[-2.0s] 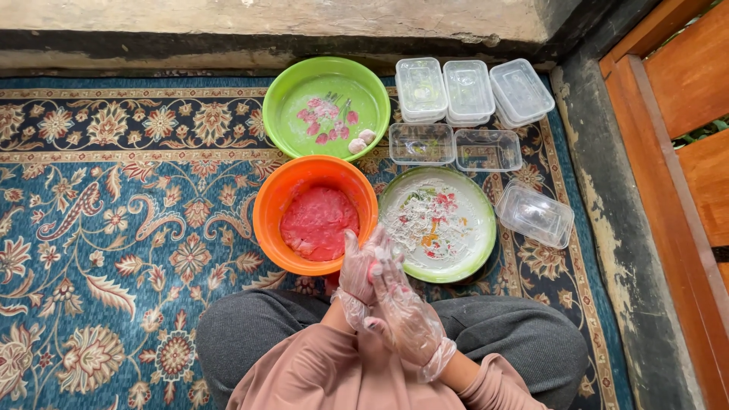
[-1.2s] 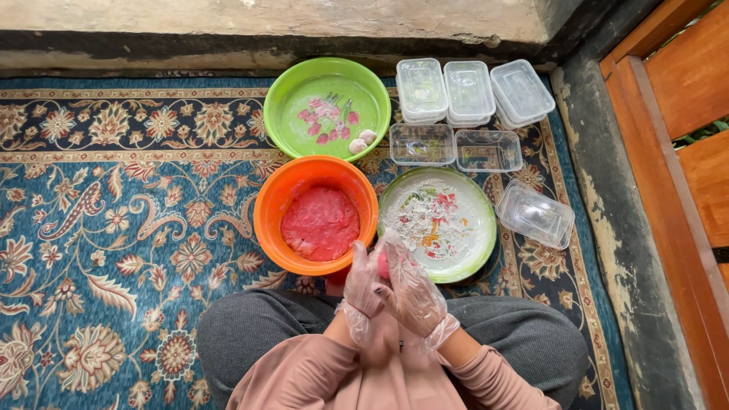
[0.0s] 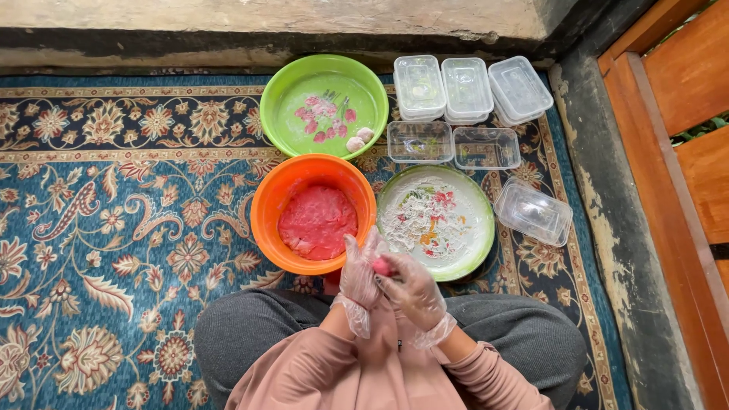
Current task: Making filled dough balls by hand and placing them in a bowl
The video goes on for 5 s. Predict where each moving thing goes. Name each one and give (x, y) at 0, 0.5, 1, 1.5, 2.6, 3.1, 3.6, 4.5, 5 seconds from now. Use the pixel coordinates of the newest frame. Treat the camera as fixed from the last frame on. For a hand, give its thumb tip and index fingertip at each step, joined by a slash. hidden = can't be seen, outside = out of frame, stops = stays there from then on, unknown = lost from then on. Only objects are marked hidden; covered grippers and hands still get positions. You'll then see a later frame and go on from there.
small pink dough ball: (380, 266) (411, 223) (397, 211) (398, 228) hidden (402, 247) (401, 243) (405, 225) (413, 222)
left hand: (360, 243)/(377, 229) (351, 245)/(347, 219) (347, 228)/(339, 208) (340, 230)/(337, 204) (333, 231)/(331, 205) (336, 229)/(336, 206) stops
right hand: (378, 275)/(379, 252) (412, 234)/(408, 216) (439, 209)/(431, 193) (405, 242)/(403, 235) (408, 247)/(410, 240) (421, 242)/(418, 230) (400, 235)/(399, 222) (398, 225)/(401, 215) (409, 228)/(413, 213)

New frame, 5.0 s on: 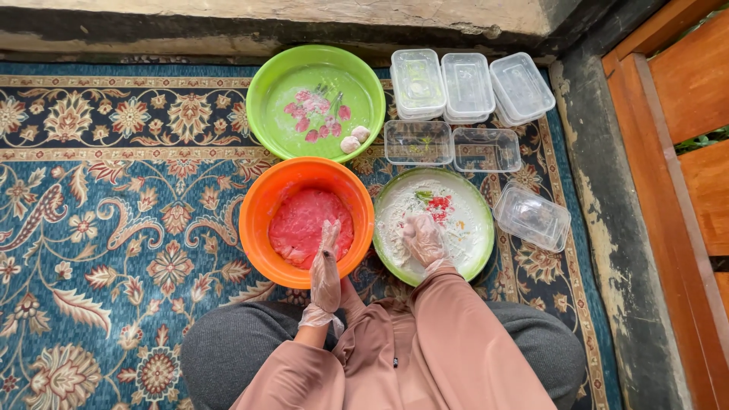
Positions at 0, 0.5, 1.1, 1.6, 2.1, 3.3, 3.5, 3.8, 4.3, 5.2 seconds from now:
small pink dough ball: (407, 230) (409, 230) (428, 230) hidden hidden hidden hidden hidden hidden (361, 129)
left hand: (329, 247)/(333, 221) (327, 245)/(334, 220) (336, 245)/(339, 225) (346, 246)/(342, 223) (347, 241)/(336, 213) (322, 208)/(322, 196) (325, 207)/(325, 195) (325, 207)/(325, 196) (327, 207)/(327, 196) (319, 204)/(318, 192)
right hand: (403, 236)/(408, 220) (406, 236)/(418, 220) (435, 225)/(435, 215) (436, 238)/(430, 228) (442, 214)/(436, 209) (328, 149)/(330, 147) (341, 118)/(352, 132) (348, 124)/(354, 130) (338, 136)/(348, 143) (392, 177)/(401, 179)

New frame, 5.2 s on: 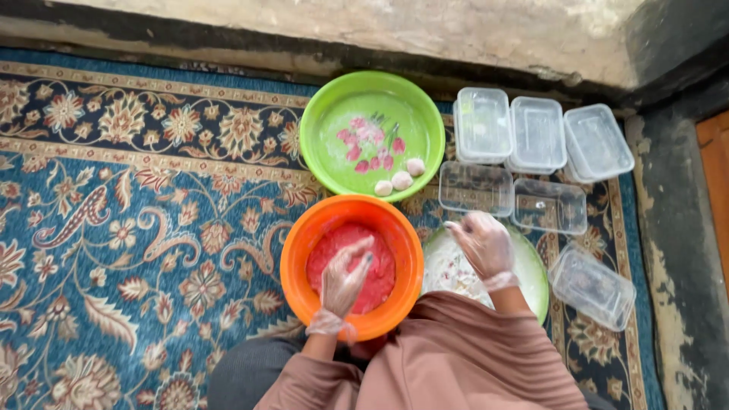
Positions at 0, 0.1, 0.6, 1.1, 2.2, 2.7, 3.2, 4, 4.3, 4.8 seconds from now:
left hand: (371, 256)/(371, 242) (364, 256)/(363, 240) (334, 263)/(332, 247) (346, 268)/(346, 254) (370, 274)/(381, 297) (394, 286)/(378, 301) (352, 270)/(390, 278) (371, 262)/(376, 262) (376, 270)/(375, 267) (363, 263)/(372, 260)
right hand: (448, 230)/(457, 233) (467, 265)/(468, 266) (359, 287)/(357, 258) (369, 267)/(359, 260) (364, 269)/(365, 263) (356, 264)/(362, 267) (366, 273)/(356, 269) (376, 293)/(364, 284) (361, 274)/(369, 261) (373, 270)/(368, 264)

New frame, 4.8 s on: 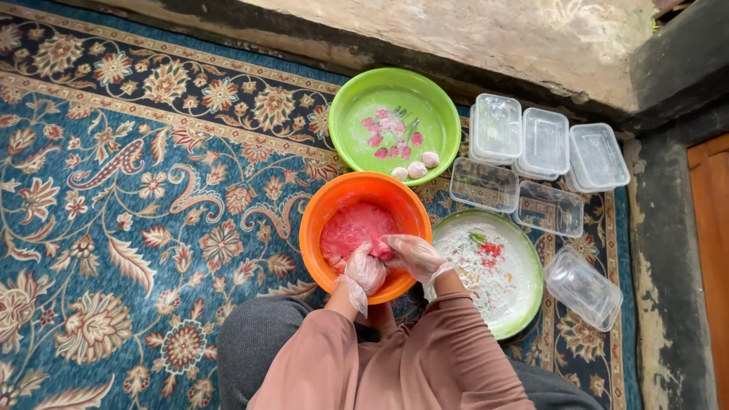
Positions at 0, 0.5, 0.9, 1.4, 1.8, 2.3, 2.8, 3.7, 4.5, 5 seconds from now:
stretchy piece of pink dough: (383, 249) (381, 256) (383, 262) (391, 260) (436, 259) (448, 252) (443, 280) (442, 289) (454, 284) (462, 297)
left hand: (373, 241)/(382, 239) (377, 242)/(380, 244) (384, 249)/(383, 251) (388, 251)/(380, 251) (383, 244)/(376, 248) (401, 236)/(417, 251) (442, 275)/(443, 272) (441, 273)/(440, 281) (457, 269)/(452, 279) (469, 293)/(470, 290)
right hand: (386, 240)/(381, 237) (374, 256)/(376, 251) (382, 265)/(378, 260) (394, 267)/(395, 254) (437, 265)/(441, 251) (455, 265)/(452, 243) (454, 282)/(445, 275) (455, 291)/(449, 278) (448, 293)/(455, 273) (466, 297)/(466, 292)

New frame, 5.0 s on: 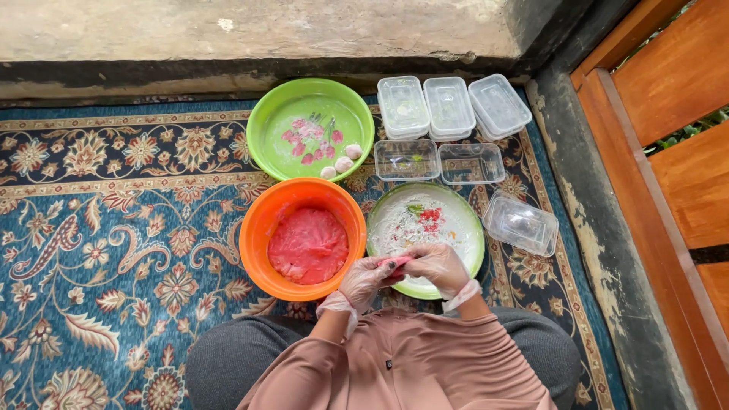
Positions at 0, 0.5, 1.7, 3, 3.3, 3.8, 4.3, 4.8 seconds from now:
stretchy piece of pink dough: (396, 265) (405, 267) (389, 255) (403, 258) (393, 251) (388, 257) (393, 277) (400, 272)
left hand: (401, 260)/(405, 257) (382, 267)/(385, 264) (392, 255)/(391, 252) (376, 260)/(382, 258) (385, 244)/(398, 241) (390, 255)/(391, 250) (395, 271)/(395, 271) (376, 269)/(379, 264)
right hand: (399, 264)/(399, 259) (426, 262)/(425, 256) (406, 259)/(401, 243) (430, 257)/(427, 246) (410, 271)/(404, 235) (406, 262)/(400, 229) (398, 274)/(392, 264) (421, 270)/(419, 259)

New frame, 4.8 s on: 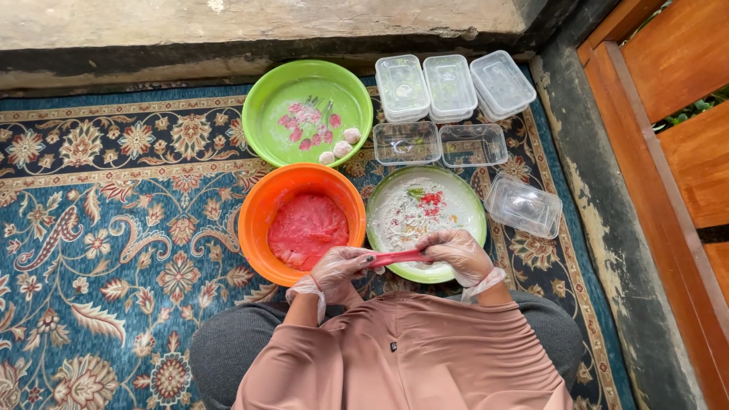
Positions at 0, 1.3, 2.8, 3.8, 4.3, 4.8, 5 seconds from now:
stretchy piece of pink dough: (400, 257) (391, 254) (395, 247) (403, 253) (394, 240) (393, 247) (395, 260)
left hand: (375, 255)/(378, 250) (390, 249)/(392, 253) (396, 252)/(396, 254) (374, 254)/(377, 256) (396, 240)/(405, 237) (395, 246)/(397, 245) (391, 254)/(391, 262)
right hand: (421, 256)/(418, 244) (392, 255)/(391, 240) (388, 260)/(391, 223) (431, 252)/(429, 243) (412, 269)/(398, 224) (405, 254)/(398, 225) (387, 263)/(384, 243)

